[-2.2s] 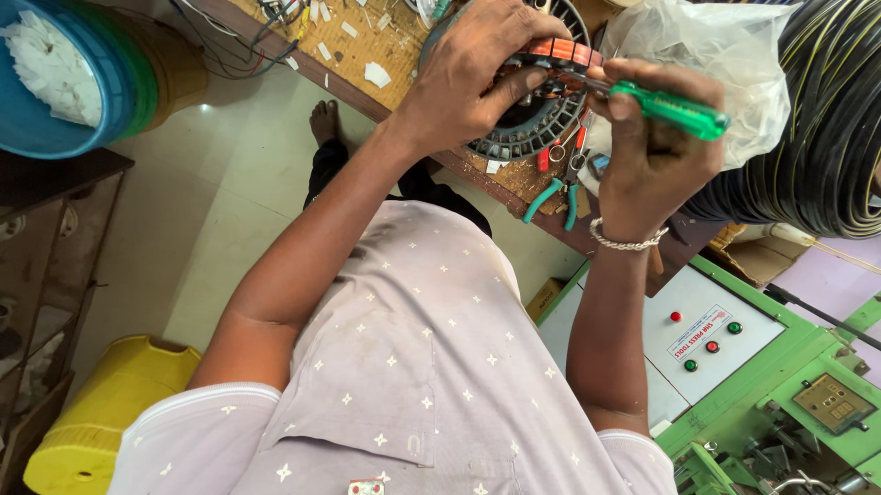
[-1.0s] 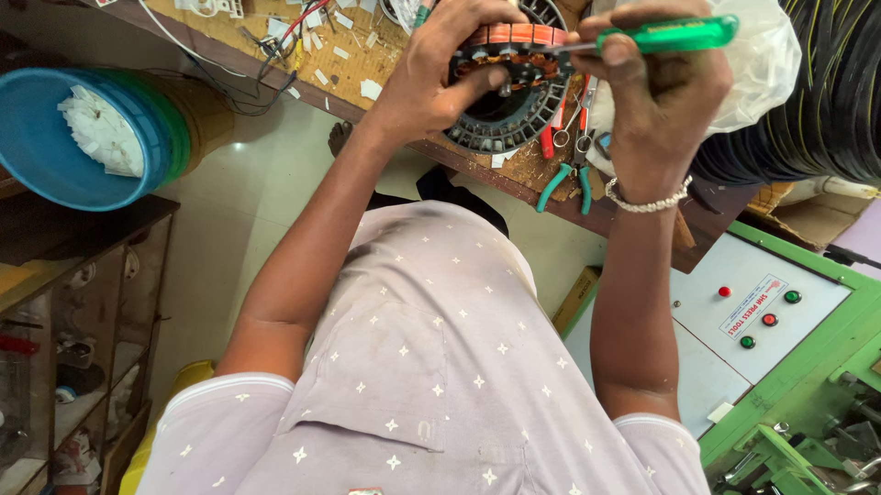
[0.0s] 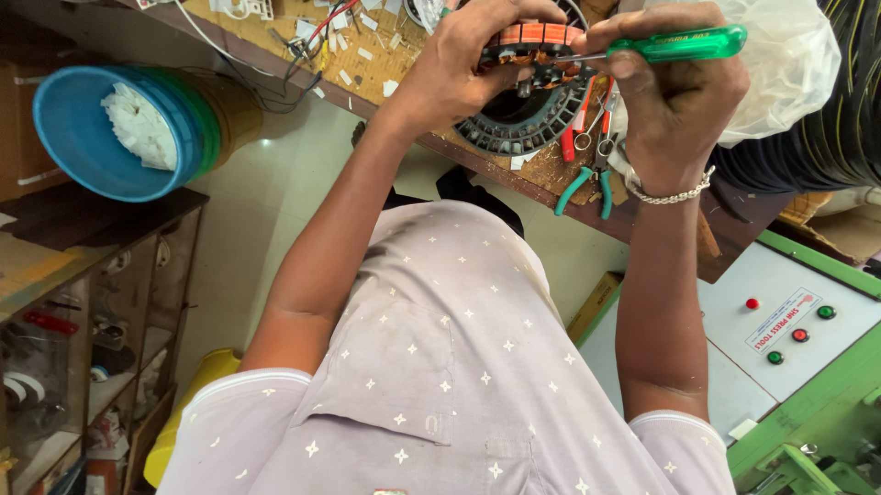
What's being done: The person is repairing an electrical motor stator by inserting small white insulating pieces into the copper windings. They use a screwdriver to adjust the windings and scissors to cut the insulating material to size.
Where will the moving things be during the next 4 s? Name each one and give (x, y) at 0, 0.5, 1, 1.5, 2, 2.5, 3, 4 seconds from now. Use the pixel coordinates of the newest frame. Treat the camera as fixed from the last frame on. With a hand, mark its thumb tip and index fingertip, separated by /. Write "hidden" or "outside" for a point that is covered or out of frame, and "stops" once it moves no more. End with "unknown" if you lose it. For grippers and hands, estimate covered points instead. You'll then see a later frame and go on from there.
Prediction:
green-handled screwdriver: (647, 49) (623, 55) (719, 73) (691, 53) stops
copper-wound motor stator: (534, 51) (537, 57) (543, 60) (548, 64) (544, 69) (544, 80) (562, 70) (562, 70)
left hand: (525, 73)/(552, 17) (540, 80)/(564, 10) (529, 92)/(546, 22) (536, 77)/(559, 34) (539, 79)/(557, 44) (547, 81)/(538, 63) (424, 103)/(409, 59) (367, 77)/(365, 60)
right hand: (617, 46)/(637, 22) (582, 47)/(603, 22) (699, 69)/(712, 59) (633, 92)/(630, 56) (555, 83)/(548, 63) (540, 96)/(531, 68) (656, 107)/(668, 82) (611, 134)/(646, 122)

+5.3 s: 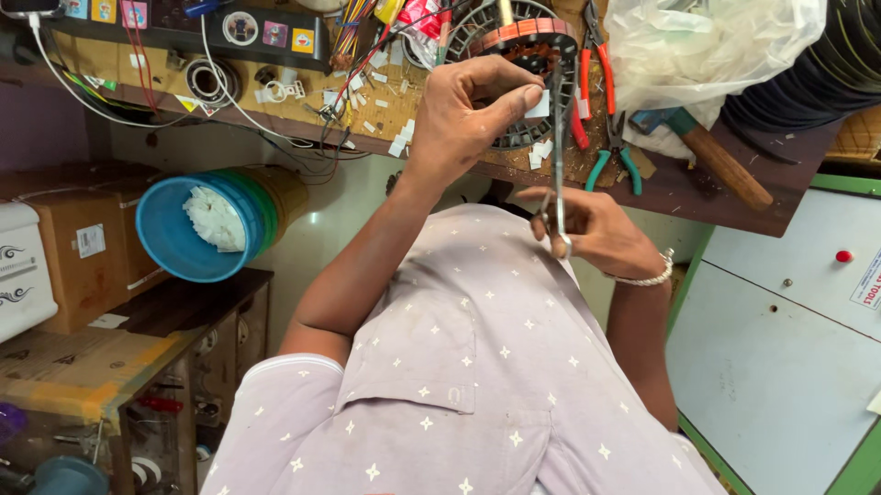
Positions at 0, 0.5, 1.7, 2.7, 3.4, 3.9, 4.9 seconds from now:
steel scissors: (557, 172) (539, 146) (703, 100) (534, 161) (524, 153) (646, 85) (626, 74)
small white insulating piece: (538, 103) (526, 91) (558, 120) (511, 102) (503, 101) (477, 87) (484, 134)
left hand: (533, 96)/(537, 86) (519, 81)/(521, 79) (544, 109)/(546, 111) (502, 95)/(505, 90) (498, 89)/(503, 91) (465, 95)/(466, 91) (476, 137)/(480, 135)
right hand: (540, 249)/(522, 199) (526, 243)/(508, 190) (574, 119)/(600, 91) (534, 244)/(515, 200) (529, 236)/(517, 210) (625, 135)/(634, 114) (484, 149)/(496, 131)

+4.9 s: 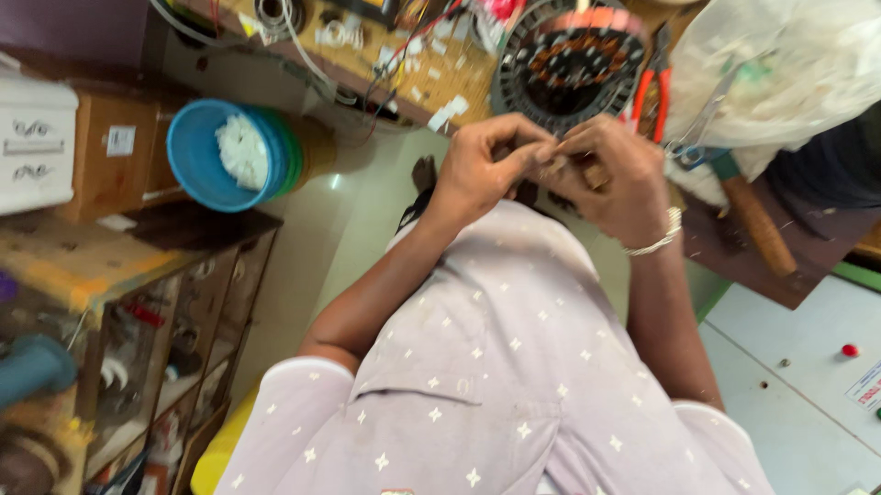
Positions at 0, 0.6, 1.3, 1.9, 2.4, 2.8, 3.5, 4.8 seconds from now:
copper-wound motor stator: (585, 48) (585, 48) (585, 48) (585, 48) (585, 48) (585, 48) (585, 48) (605, 67)
small white insulating piece: (553, 146) (552, 138) (557, 149) (552, 169) (562, 185) (558, 158) (558, 174) (629, 64)
left hand: (544, 147)/(548, 145) (546, 139)/(540, 135) (546, 151)/(546, 141) (538, 170)/(546, 160) (552, 186)/(552, 180) (546, 162)/(541, 156) (548, 197)/(552, 165) (594, 85)/(606, 40)
right hand: (549, 161)/(569, 146) (561, 133)/(562, 132) (561, 147)/(567, 141) (555, 165)/(566, 160) (565, 180)/(575, 176) (563, 155)/(572, 148) (565, 168)/(570, 164) (643, 69)/(650, 67)

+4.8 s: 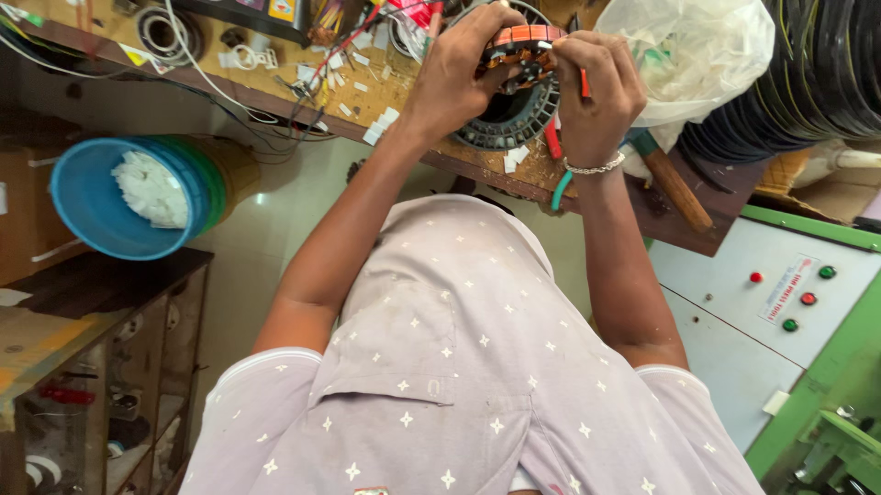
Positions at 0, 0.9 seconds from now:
right hand: (559, 49)/(565, 47) (544, 53)/(541, 45)

